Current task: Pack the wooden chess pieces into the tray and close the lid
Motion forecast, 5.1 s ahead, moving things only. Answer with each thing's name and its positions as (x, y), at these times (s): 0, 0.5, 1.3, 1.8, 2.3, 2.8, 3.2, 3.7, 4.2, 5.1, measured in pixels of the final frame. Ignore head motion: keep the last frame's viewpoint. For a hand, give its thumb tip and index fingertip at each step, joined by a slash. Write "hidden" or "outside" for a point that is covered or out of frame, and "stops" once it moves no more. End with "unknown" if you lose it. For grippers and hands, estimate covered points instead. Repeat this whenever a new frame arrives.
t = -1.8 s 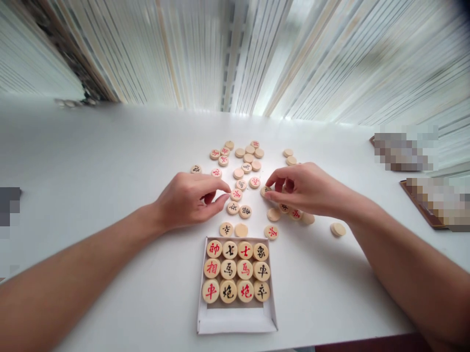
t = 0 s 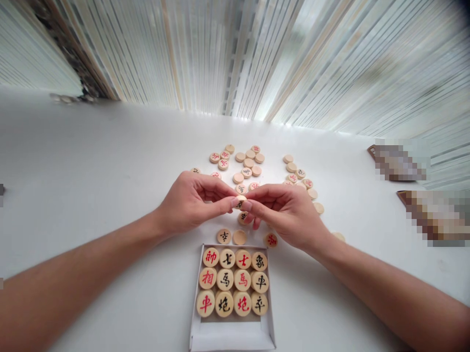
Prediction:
left hand: (241, 206)/(243, 201) (242, 208)/(246, 205) (245, 208)/(248, 194) (243, 208)/(249, 195) (245, 214)/(248, 200) (243, 199)/(249, 193) (244, 199)/(249, 190) (242, 203)/(249, 187) (245, 210)/(255, 196) (242, 207)/(255, 190)

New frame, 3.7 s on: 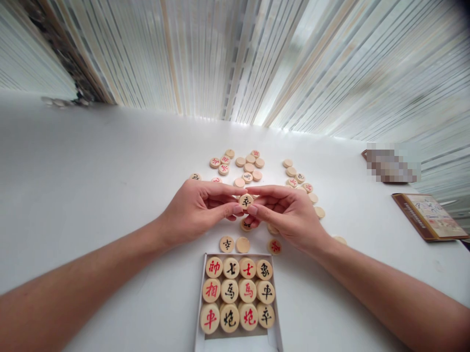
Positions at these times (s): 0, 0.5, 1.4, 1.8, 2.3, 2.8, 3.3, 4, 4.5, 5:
round wooden chess piece with black character: (246, 201) (250, 209) (248, 205) (251, 210) (253, 211) (248, 212) (250, 212) (249, 211) (247, 207) (245, 203)
left hand: (245, 209)/(252, 193) (248, 217)/(258, 202) (245, 213)/(259, 196) (243, 217)/(264, 204) (244, 222)/(267, 207) (249, 217)/(260, 201) (247, 217)/(261, 206) (249, 227)/(262, 207) (247, 211)/(255, 195) (247, 208)/(251, 195)
right hand: (247, 212)/(242, 194) (242, 225)/(243, 205) (244, 224)/(241, 205) (242, 231)/(249, 216) (242, 228)/(251, 220) (247, 214)/(244, 216) (239, 229)/(246, 216) (243, 224)/(243, 221) (246, 220)/(241, 208) (246, 216)/(248, 200)

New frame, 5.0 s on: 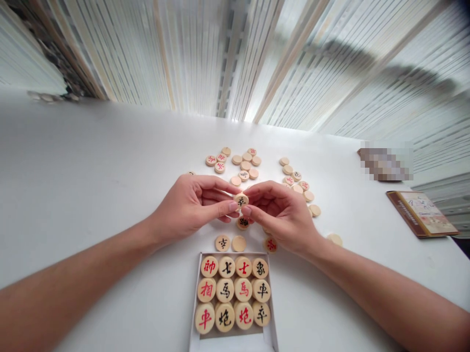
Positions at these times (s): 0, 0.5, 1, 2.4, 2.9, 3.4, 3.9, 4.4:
round wooden chess piece with black character: (241, 201) (242, 201) (243, 200) (244, 203) (243, 205) (243, 207) (242, 213) (243, 206)
left hand: (243, 207)/(247, 194) (243, 208)/(244, 198) (243, 209)/(245, 191) (244, 214)/(253, 192) (245, 221)/(259, 211) (244, 216)/(254, 197) (245, 228)/(259, 206) (244, 216)/(253, 198)
right hand: (241, 215)/(244, 198) (243, 213)/(245, 199) (242, 212)/(241, 194) (240, 214)/(243, 209) (234, 222)/(247, 220) (239, 224)/(240, 212) (235, 225)/(247, 221) (237, 228)/(239, 209)

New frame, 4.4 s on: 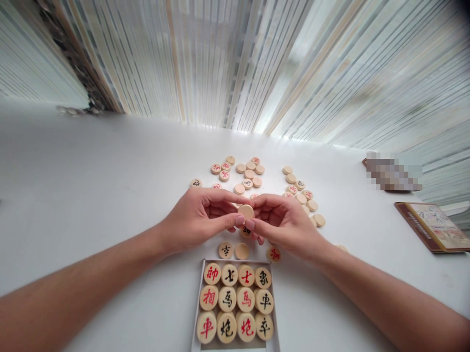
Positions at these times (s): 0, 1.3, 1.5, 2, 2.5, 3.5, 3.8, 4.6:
round wooden chess piece with black character: (246, 212) (263, 245) (272, 260) (272, 342) (268, 329) stops
left hand: (246, 221)/(256, 205) (253, 253)/(256, 249) (252, 247)/(259, 240) (241, 229)/(253, 230) (240, 227)/(252, 228) (215, 187)/(224, 189) (219, 189)/(225, 190) (228, 199)/(234, 198)
right hand: (240, 234)/(242, 215) (255, 267)/(249, 242) (268, 282)/(266, 257) outside/(267, 346) (278, 349)/(269, 342) (298, 182)/(290, 182) (293, 187)/(286, 188) (256, 201)/(247, 191)

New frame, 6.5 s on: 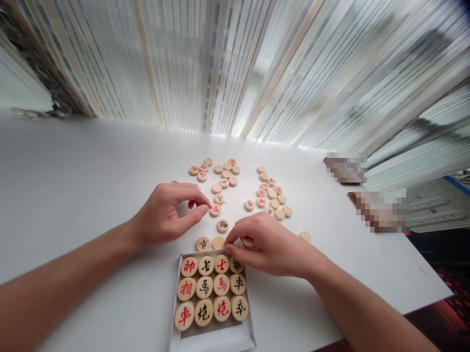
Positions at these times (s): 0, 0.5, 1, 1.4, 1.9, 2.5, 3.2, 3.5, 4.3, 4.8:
round wooden chess piece with red character: (228, 251) (234, 238) (240, 223) (245, 212) (241, 212) (241, 207) (236, 203) (233, 211) (213, 210) (214, 210)
white cardboard tray of chess pieces: (213, 299) (217, 272) (217, 264) stops
left hand: (206, 207)/(210, 213) (201, 200)/(208, 205) (195, 184)/(198, 190) (186, 184)/(190, 193) (184, 184)/(188, 193) (182, 183)/(188, 199) (187, 148)/(199, 171) (238, 43)/(246, 82) (211, 212)/(209, 218) (212, 213)/(217, 214)
right hand: (230, 251)/(227, 257) (233, 227)/(229, 234) (263, 207)/(245, 212) (245, 213)/(238, 205) (240, 215)/(238, 203) (240, 210)/(239, 201) (239, 211)/(237, 201) (238, 213)/(233, 204) (215, 217)/(209, 210) (214, 219)/(211, 209)

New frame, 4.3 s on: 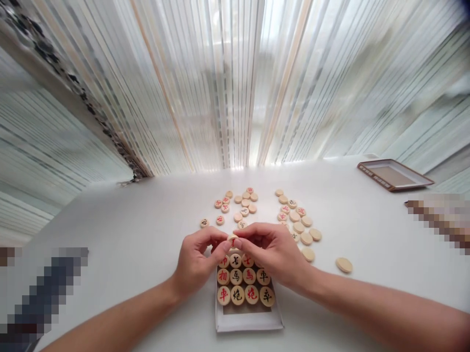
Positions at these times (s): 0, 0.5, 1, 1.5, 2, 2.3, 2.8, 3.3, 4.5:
round wooden chess piece with red character: (233, 239) (232, 240) (234, 242) (240, 246) (238, 249) (237, 252) (236, 258) (236, 254) (233, 246)
left hand: (231, 241)/(232, 245) (232, 241)/(236, 242) (233, 250)/(234, 234) (234, 257)/(240, 240) (236, 262)/(242, 244) (241, 271)/(246, 249) (238, 272)/(243, 249) (232, 261)/(238, 244) (234, 258)/(235, 240)
right hand: (232, 245)/(229, 239) (229, 248)/(230, 239) (232, 256)/(229, 230) (230, 263)/(231, 244) (228, 260)/(239, 257) (228, 268)/(243, 264) (231, 274)/(239, 267) (231, 274)/(233, 264) (236, 262)/(228, 238)

